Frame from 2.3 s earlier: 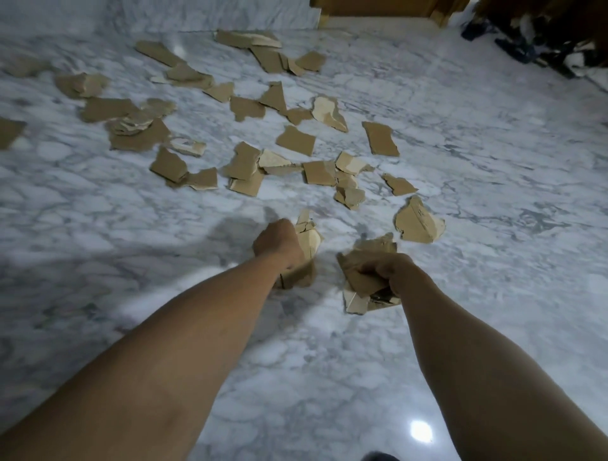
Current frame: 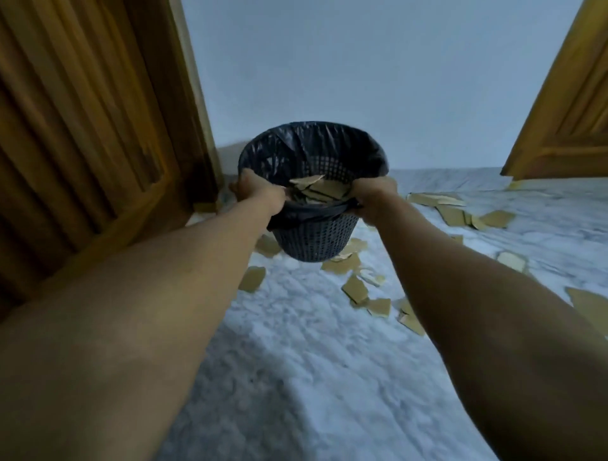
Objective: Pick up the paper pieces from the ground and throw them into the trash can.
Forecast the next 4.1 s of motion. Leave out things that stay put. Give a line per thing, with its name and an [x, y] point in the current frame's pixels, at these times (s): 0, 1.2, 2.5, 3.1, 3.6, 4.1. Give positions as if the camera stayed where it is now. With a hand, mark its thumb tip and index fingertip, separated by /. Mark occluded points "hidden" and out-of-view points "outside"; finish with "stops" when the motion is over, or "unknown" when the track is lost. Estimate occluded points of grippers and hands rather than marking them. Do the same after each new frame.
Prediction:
black mesh trash can with liner: [313, 190] [434, 161] [372, 182] stops
small bunch of cardboard scraps: [302, 184] [403, 163] hidden hidden hidden hidden
stack of brown cardboard scraps: [329, 192] [430, 173] hidden hidden hidden hidden
bunch of pale crumpled cardboard scraps: hidden hidden [239, 222] [239, 222] [246, 236] [243, 243]
bunch of flat brown cardboard scraps: [252, 278] [252, 278] [252, 278] [247, 282] [282, 239] [270, 253]
left hand: [280, 188]/[250, 176] [394, 176]/[397, 159] [278, 233]/[272, 227] [230, 248]/[223, 247] [261, 246]/[256, 243] [259, 253]/[249, 232]
right hand: [343, 196]/[351, 187] [440, 193]/[444, 189] [304, 235]/[311, 238] [246, 279]/[254, 269] [286, 231]/[287, 241] [267, 257]/[277, 238]

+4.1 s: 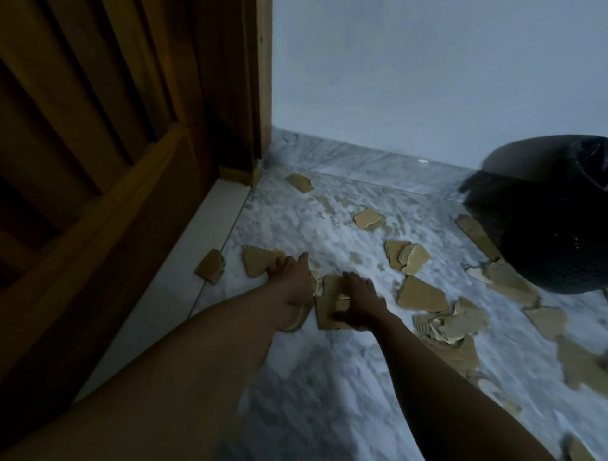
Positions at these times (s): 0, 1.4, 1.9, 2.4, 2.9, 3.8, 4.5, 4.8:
bunch of pale crumpled cardboard scraps: [298, 299] [221, 310] [231, 285] [262, 292] [292, 245] [309, 203] [317, 224] [360, 246]
bunch of flat brown cardboard scraps: [333, 302] [260, 382] [272, 380] [320, 313] [344, 277] [358, 222] [429, 247] [407, 257]
left hand: [315, 300]/[302, 250] [242, 287]/[213, 257] [250, 257]/[229, 241] [282, 277]/[258, 253] [305, 226]/[287, 222] [322, 206]/[312, 181] [322, 212]/[303, 204] [365, 232]/[353, 226]
right hand: [328, 312]/[345, 272] [263, 370]/[261, 342] [270, 366]/[278, 353] [320, 319]/[318, 312] [335, 282]/[344, 278] [354, 221]/[364, 218] [422, 243]/[429, 249] [420, 239]/[419, 251]

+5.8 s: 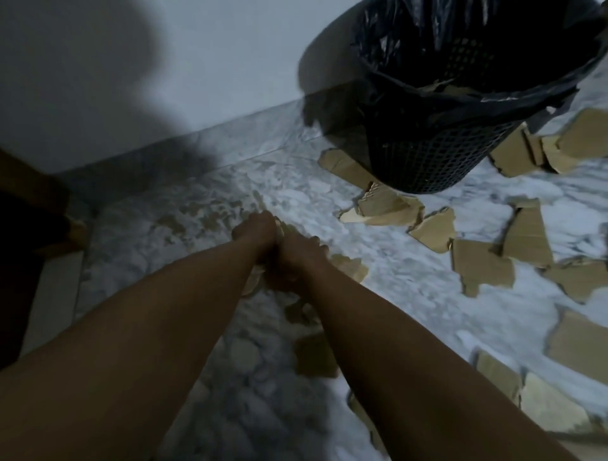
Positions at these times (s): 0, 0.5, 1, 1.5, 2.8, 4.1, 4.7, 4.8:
bunch of pale crumpled cardboard scraps: [258, 266] [265, 249] [396, 16] hidden hidden hidden hidden hidden
bunch of flat brown cardboard scraps: [296, 261] [307, 230] outside hidden hidden hidden hidden hidden
bunch of corrugated cardboard scraps: [332, 292] [332, 292] [332, 292] [332, 292] [341, 258] [351, 310] [374, 385] [360, 333]
bunch of torn brown cardboard scraps: [315, 355] [315, 355] [315, 355] [315, 355] [343, 323] [450, 352] [426, 443] [412, 424]
left hand: [270, 232]/[267, 221] [281, 219]/[274, 217] outside outside [345, 264]/[345, 238] [337, 310]/[340, 297] [370, 368]/[374, 365] [348, 329]/[351, 315]
right hand: [269, 260]/[279, 238] [305, 230]/[315, 222] outside outside [352, 303]/[371, 303] [448, 329]/[461, 344] [419, 379]/[430, 413] [409, 393]/[425, 397]

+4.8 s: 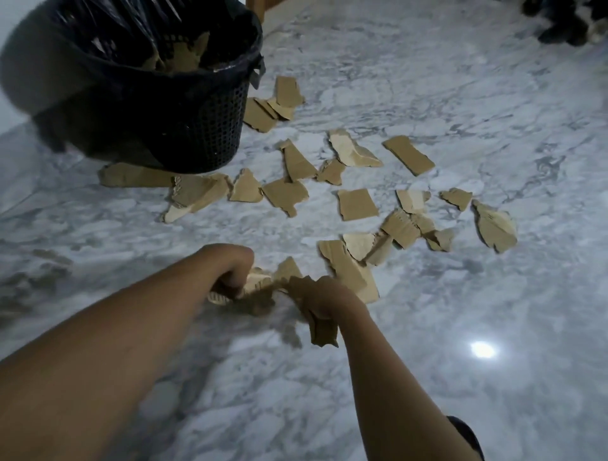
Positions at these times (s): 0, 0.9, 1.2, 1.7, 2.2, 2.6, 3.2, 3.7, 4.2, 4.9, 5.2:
bunch of corrugated cardboard scraps: [247, 287] [205, 243] [195, 237] [318, 245] [343, 251] [301, 240] [216, 210] [212, 211] [205, 215] [177, 210] [180, 201]
bunch of torn brown cardboard scraps: [313, 306] [239, 285] [239, 294] [391, 244] [381, 243] [376, 258] [305, 260] [273, 206] [243, 191] [275, 211] [267, 231]
left hand: [236, 291]/[231, 280] [214, 247]/[196, 228] [206, 236]/[192, 226] [329, 243]/[309, 245] [331, 258]/[327, 255] [305, 246]/[300, 248] [227, 209]/[198, 190] [214, 222]/[188, 201] [205, 225]/[186, 204] [184, 217]/[156, 188] [187, 217]/[164, 197]
right hand: [301, 294]/[311, 291] [244, 291]/[251, 275] [234, 300]/[243, 273] [380, 232]/[390, 246] [365, 233]/[375, 240] [378, 239]/[378, 252] [296, 255]/[314, 246] [269, 205]/[278, 206] [242, 191]/[250, 187] [268, 211]/[284, 195] [259, 234]/[282, 223]

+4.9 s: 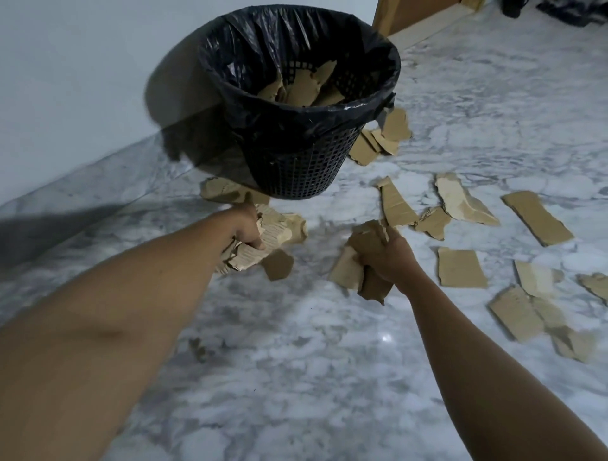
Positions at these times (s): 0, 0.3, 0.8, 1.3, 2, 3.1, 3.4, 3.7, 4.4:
black mesh trash can with liner: [299, 102] [299, 102] [299, 102] [299, 102] [299, 102] outside outside [545, 62] [524, 51]
bunch of corrugated cardboard scraps: [263, 240] [268, 232] [269, 253] [294, 277] outside outside [565, 21] [510, 53] hidden
bunch of torn brown cardboard scraps: [364, 261] [349, 281] [334, 284] [362, 293] outside outside outside [555, 55] hidden
left hand: [267, 246]/[247, 209] [270, 247]/[252, 220] [262, 265]/[249, 238] [289, 298]/[274, 275] outside outside [540, 55]/[537, 50] [511, 64]/[503, 73] [408, 185]/[419, 192]
right hand: [355, 259]/[375, 241] [339, 281]/[364, 271] [325, 288]/[347, 257] [366, 279]/[379, 281] outside outside outside [585, 79]/[596, 72] [456, 204]/[462, 221]

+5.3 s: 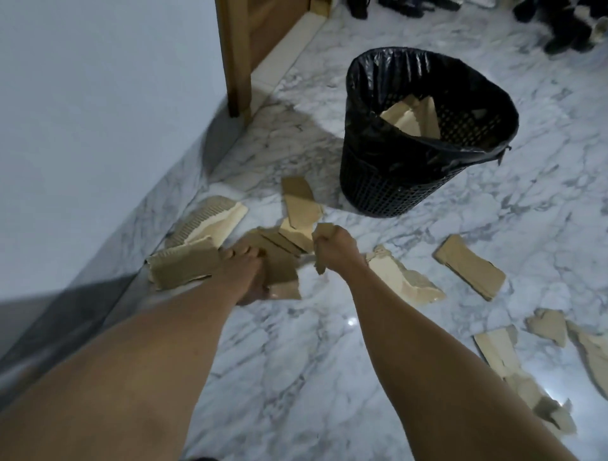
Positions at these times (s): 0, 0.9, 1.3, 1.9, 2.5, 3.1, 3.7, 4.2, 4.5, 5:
bunch of large cardboard scraps: [264, 280] [277, 289] [264, 306] [209, 284] [224, 246] [225, 239] [241, 252] [333, 254] [448, 391] [448, 414]
stack of torn cardboard scraps: [324, 245] [298, 180] [298, 237] [289, 251] [289, 260] [377, 279] [308, 279] [394, 271] [527, 367] [550, 418]
left hand: [272, 287]/[269, 258] [282, 296]/[260, 253] [270, 314]/[241, 275] [213, 278]/[187, 257] [225, 254]/[221, 237] [222, 246]/[203, 235] [245, 259]/[218, 241] [335, 266]/[323, 256] [456, 387]/[459, 374] [444, 398]/[451, 377]
right hand: [317, 254]/[315, 249] [300, 174]/[305, 182] [298, 241]/[315, 230] [293, 252]/[301, 238] [278, 268]/[296, 257] [375, 280]/[386, 274] [298, 288]/[318, 262] [386, 271]/[409, 270] [500, 355]/[520, 368] [534, 396]/[547, 412]

